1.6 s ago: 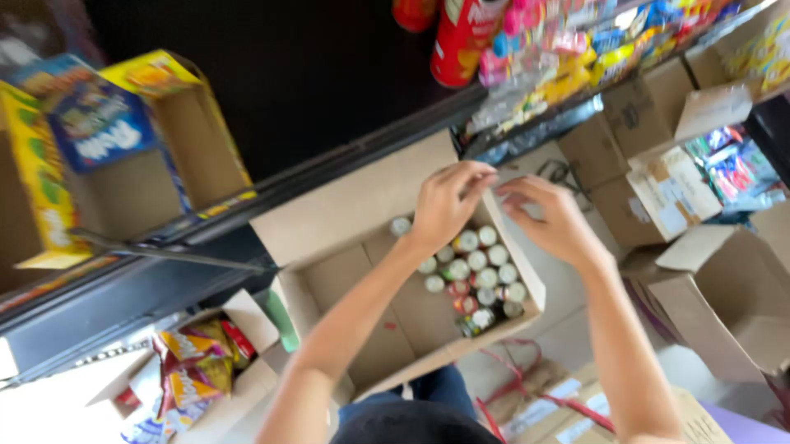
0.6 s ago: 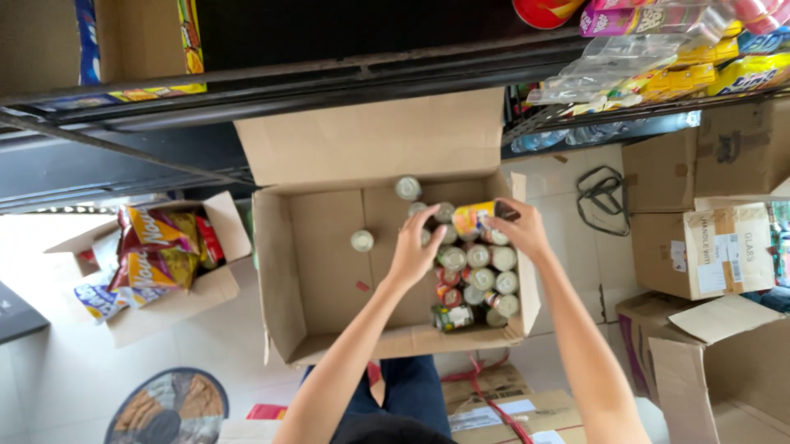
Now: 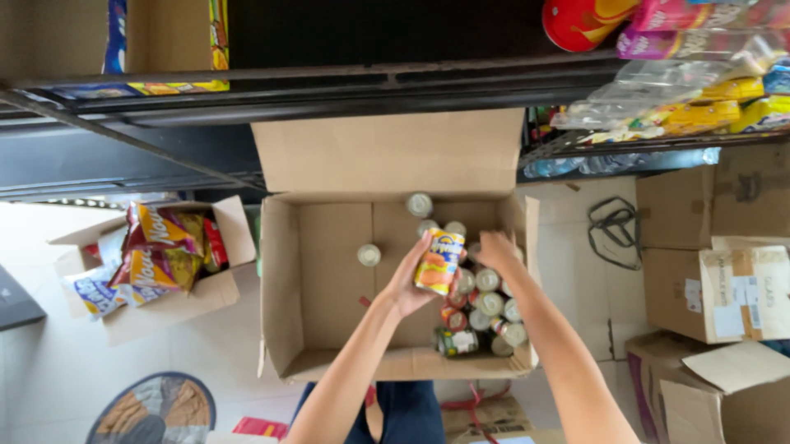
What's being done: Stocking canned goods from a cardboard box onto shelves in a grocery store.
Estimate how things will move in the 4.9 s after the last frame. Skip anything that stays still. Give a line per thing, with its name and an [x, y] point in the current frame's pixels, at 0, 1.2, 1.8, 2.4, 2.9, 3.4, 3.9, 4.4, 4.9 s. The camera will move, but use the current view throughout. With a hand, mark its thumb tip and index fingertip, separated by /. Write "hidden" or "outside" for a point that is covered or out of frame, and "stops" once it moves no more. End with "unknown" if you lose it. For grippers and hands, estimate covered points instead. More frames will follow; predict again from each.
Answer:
yellow Argentina meat can: [438, 260] [538, 322] hidden hidden hidden hidden hidden hidden hidden
left hand: [424, 233]/[456, 245] [516, 256]/[629, 306] unknown
right hand: [472, 251]/[480, 235] [718, 323]/[636, 251] unknown

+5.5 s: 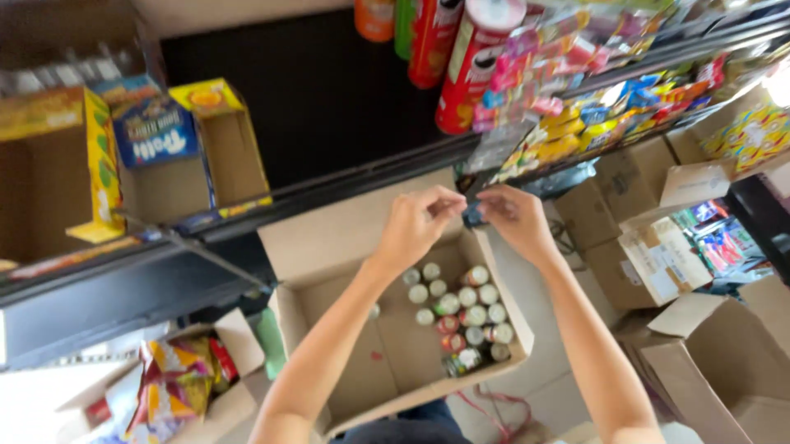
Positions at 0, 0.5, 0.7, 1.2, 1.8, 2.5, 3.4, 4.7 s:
blue and red corned beef can: hidden hidden hidden [394, 229] [389, 262] [397, 274] [477, 261] hidden
blue Mega sardines can: hidden hidden hidden hidden hidden [444, 274] [529, 275] outside
left hand: [460, 207]/[455, 207] [394, 242]/[396, 239] [380, 248]/[383, 244] [366, 240]/[362, 231] [372, 242]/[394, 252] [381, 249]/[410, 256] [475, 232]/[512, 239] unknown
right hand: [480, 212]/[477, 201] [412, 249]/[412, 242] [390, 251]/[401, 231] [397, 227]/[406, 222] [396, 280]/[396, 266] [452, 276]/[453, 252] [563, 222]/[532, 224] outside

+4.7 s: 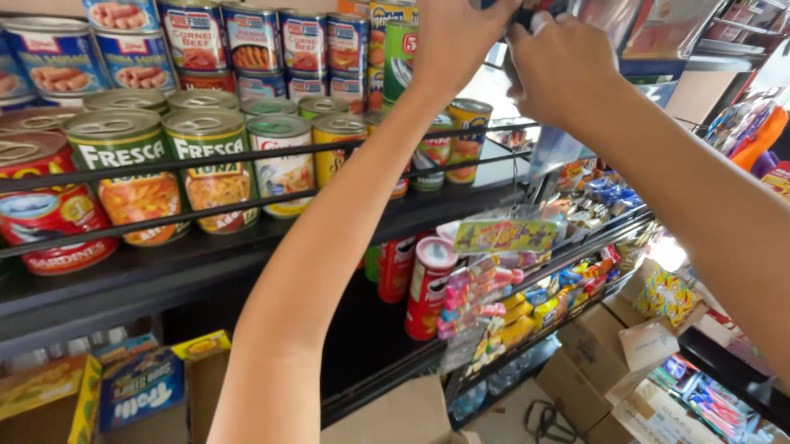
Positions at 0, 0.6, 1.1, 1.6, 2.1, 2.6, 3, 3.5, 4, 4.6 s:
blue and red corned beef can: hidden [501, 108] [497, 141] [491, 152] [504, 155] [505, 151] [505, 151] [505, 151] hidden hidden
blue Mega sardines can: [523, 27] [532, 103] [523, 138] [519, 141] [532, 146] [537, 140] [536, 141] [530, 145] hidden hidden
left hand: outside [526, 78]/[517, 36] [507, 128]/[502, 111] [500, 133]/[505, 120] [507, 130]/[496, 108] [531, 126]/[508, 89] [526, 125]/[509, 99] [531, 101]/[515, 90] unknown
right hand: [517, 89]/[524, 36] [526, 97]/[552, 77] [525, 121]/[540, 113] [514, 128]/[508, 128] [535, 132]/[532, 132] [538, 125]/[549, 122] [537, 127]/[531, 124] [527, 126]/[533, 122] [527, 194]/[524, 153] [495, 379]/[488, 371]

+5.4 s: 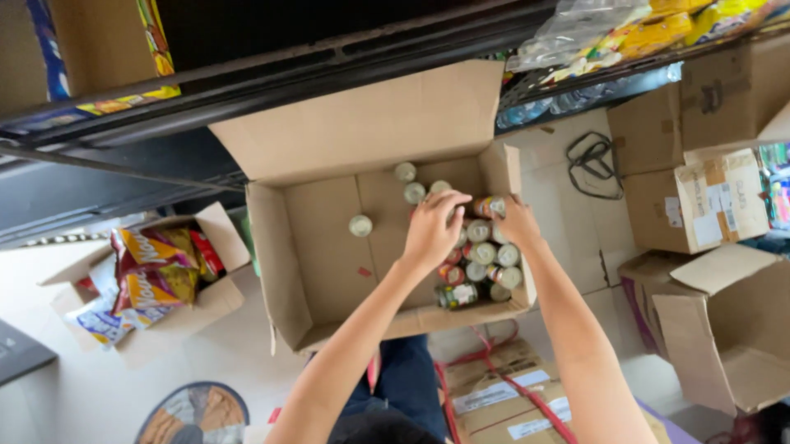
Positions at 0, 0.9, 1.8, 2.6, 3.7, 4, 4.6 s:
red and yellow 555 sardines can: [490, 207] [473, 245] [454, 227] [442, 236] hidden hidden hidden
left hand: [461, 210]/[466, 199] [470, 206]/[489, 240] [432, 194]/[476, 211] [411, 198]/[465, 207] unknown
right hand: [490, 212]/[500, 196] [489, 203]/[478, 186] [480, 216]/[483, 215] [525, 232]/[531, 192] unknown

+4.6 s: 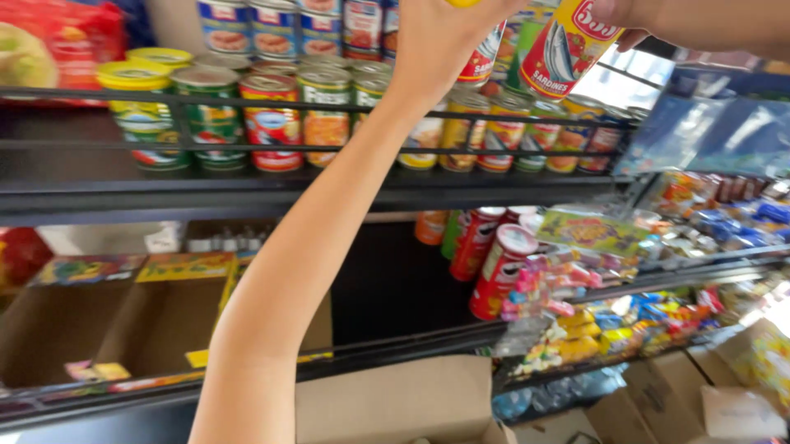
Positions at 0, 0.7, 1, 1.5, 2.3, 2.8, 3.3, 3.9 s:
red and yellow 555 sardines can: [479, 43] outside [204, 5] [214, 26] outside outside outside outside
red and yellow 555 sardines can: [568, 47] [304, 13] [282, 31] [273, 39] [206, 26] [181, 35] stops
left hand: outside outside outside [227, 0]/outside outside outside stops
right hand: [607, 17]/[616, 30] outside outside [264, 23]/outside [209, 13]/outside [173, 16]/outside [176, 10]/outside [190, 77]/outside

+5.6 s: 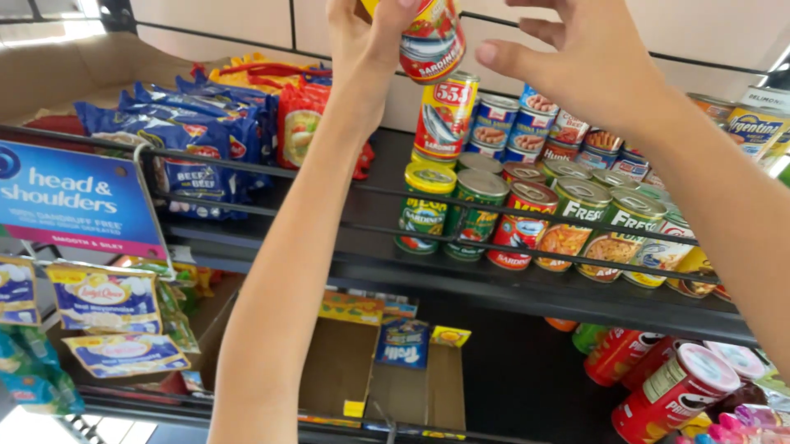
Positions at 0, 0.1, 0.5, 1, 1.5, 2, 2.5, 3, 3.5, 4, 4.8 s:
red and yellow 555 sardines can: [427, 33] [435, 37] [558, 2] [633, 109] [718, 150] [730, 172] [708, 193] [698, 209] hidden hidden hidden
red and yellow 555 sardines can: [444, 117] [444, 117] [444, 117] [444, 117] [444, 117] [444, 117] [444, 117] [444, 117] [444, 117] [451, 120] [459, 88]
left hand: outside [412, 4]/outside outside [490, 61]/[484, 45] [483, 60]/[479, 54] [466, 54]/[460, 56] [470, 51]/[457, 57] [470, 53]/[460, 57] [490, 67]/[479, 48] [492, 99]/[473, 43] [495, 72]/[478, 14]
right hand: [485, 56]/outside [459, 70]/outside [532, 28]/outside [621, 131]/[643, 69] [705, 169]/[730, 113] [720, 189]/[743, 138] [736, 221]/[694, 189] [739, 229]/[689, 196] [738, 227]/[694, 197] [768, 229]/[713, 204] [732, 229]/[722, 193]

